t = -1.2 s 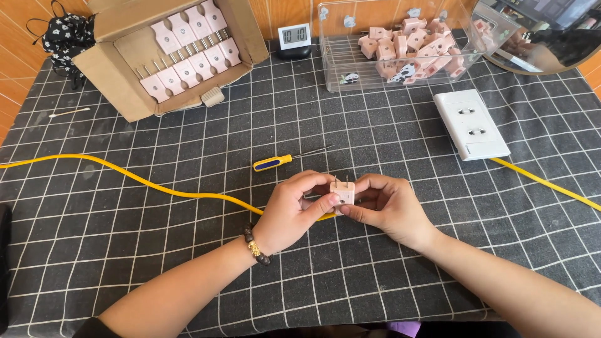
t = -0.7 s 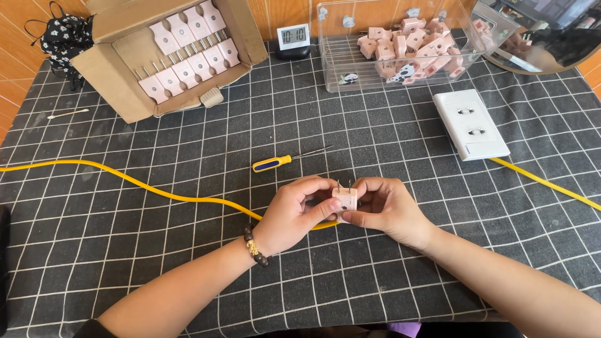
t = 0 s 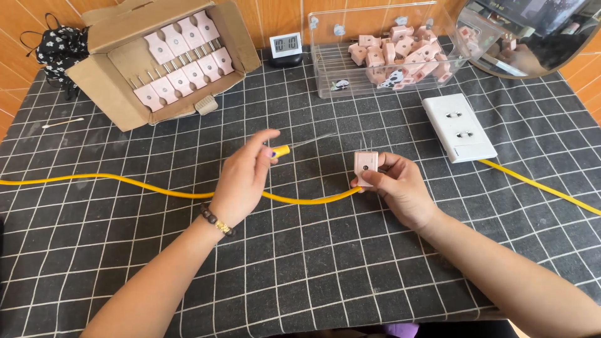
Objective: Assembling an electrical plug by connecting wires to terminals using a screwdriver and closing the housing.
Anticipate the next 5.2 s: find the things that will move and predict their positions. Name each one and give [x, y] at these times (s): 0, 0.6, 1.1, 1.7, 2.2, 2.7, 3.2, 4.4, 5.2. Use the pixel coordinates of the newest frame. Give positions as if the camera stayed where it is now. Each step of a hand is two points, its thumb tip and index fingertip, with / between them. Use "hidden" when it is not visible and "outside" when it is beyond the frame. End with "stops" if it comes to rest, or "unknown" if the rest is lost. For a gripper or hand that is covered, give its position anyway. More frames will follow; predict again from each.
pink two-pin plug: [365, 166] [365, 158] [361, 161] [357, 166] [355, 166] [355, 167] [354, 168] [350, 167] [354, 163]
yellow and blue screwdriver: [285, 149] [306, 178] [311, 182] [309, 184] [308, 188] [303, 182] [309, 188] [299, 179] [304, 184]
yellow plug cable: [178, 194] [181, 185] [186, 183] [183, 184] [179, 186] stops
left hand: [268, 151]/[276, 134] [301, 183]/[306, 174] [306, 190]/[309, 183] [309, 197]/[313, 175] [306, 196]/[318, 192] [298, 187]/[299, 178] [308, 195]/[317, 196] [294, 175]/[297, 178] [301, 183]/[306, 179]
right hand: [359, 173]/[362, 171] [358, 164]/[362, 162] [354, 172]/[362, 167] [349, 177]/[360, 172] [347, 179]/[358, 173] [347, 180]/[358, 174] [347, 180]/[357, 173] [345, 181]/[356, 175] [347, 177]/[356, 170]

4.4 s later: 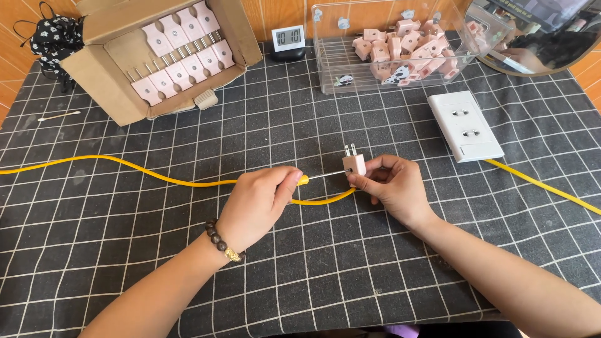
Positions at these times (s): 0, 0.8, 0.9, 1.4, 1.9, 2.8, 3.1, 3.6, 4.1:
pink two-pin plug: [354, 167] [359, 163] [357, 164] [356, 165] [362, 161] [308, 173] [310, 186] [314, 188] [324, 196]
yellow and blue screwdriver: [302, 179] [307, 184] [304, 183] [284, 157] [272, 158] stops
white socket box with yellow lead: [466, 126] [466, 126] [466, 126] [466, 126] [466, 126] [461, 121] [456, 122] [343, 204] [349, 204]
yellow plug cable: [176, 182] [178, 183] [178, 183] [175, 179] [177, 186] [146, 156] [147, 169] [147, 178] [153, 208]
left hand: [297, 175]/[300, 178] [304, 183]/[309, 179] [305, 187]/[311, 177] [280, 158]/[288, 154] [330, 235]/[344, 230] [299, 173]/[303, 143] [305, 179]/[316, 167] [316, 189]/[306, 177] [335, 206]/[329, 190]
right hand: [349, 182]/[360, 175] [351, 177]/[360, 170] [352, 179]/[361, 172] [351, 178]/[357, 169] [370, 171]/[359, 146] [424, 134]/[460, 102] [423, 139]/[472, 121] [350, 235]/[336, 177] [343, 241]/[330, 177]

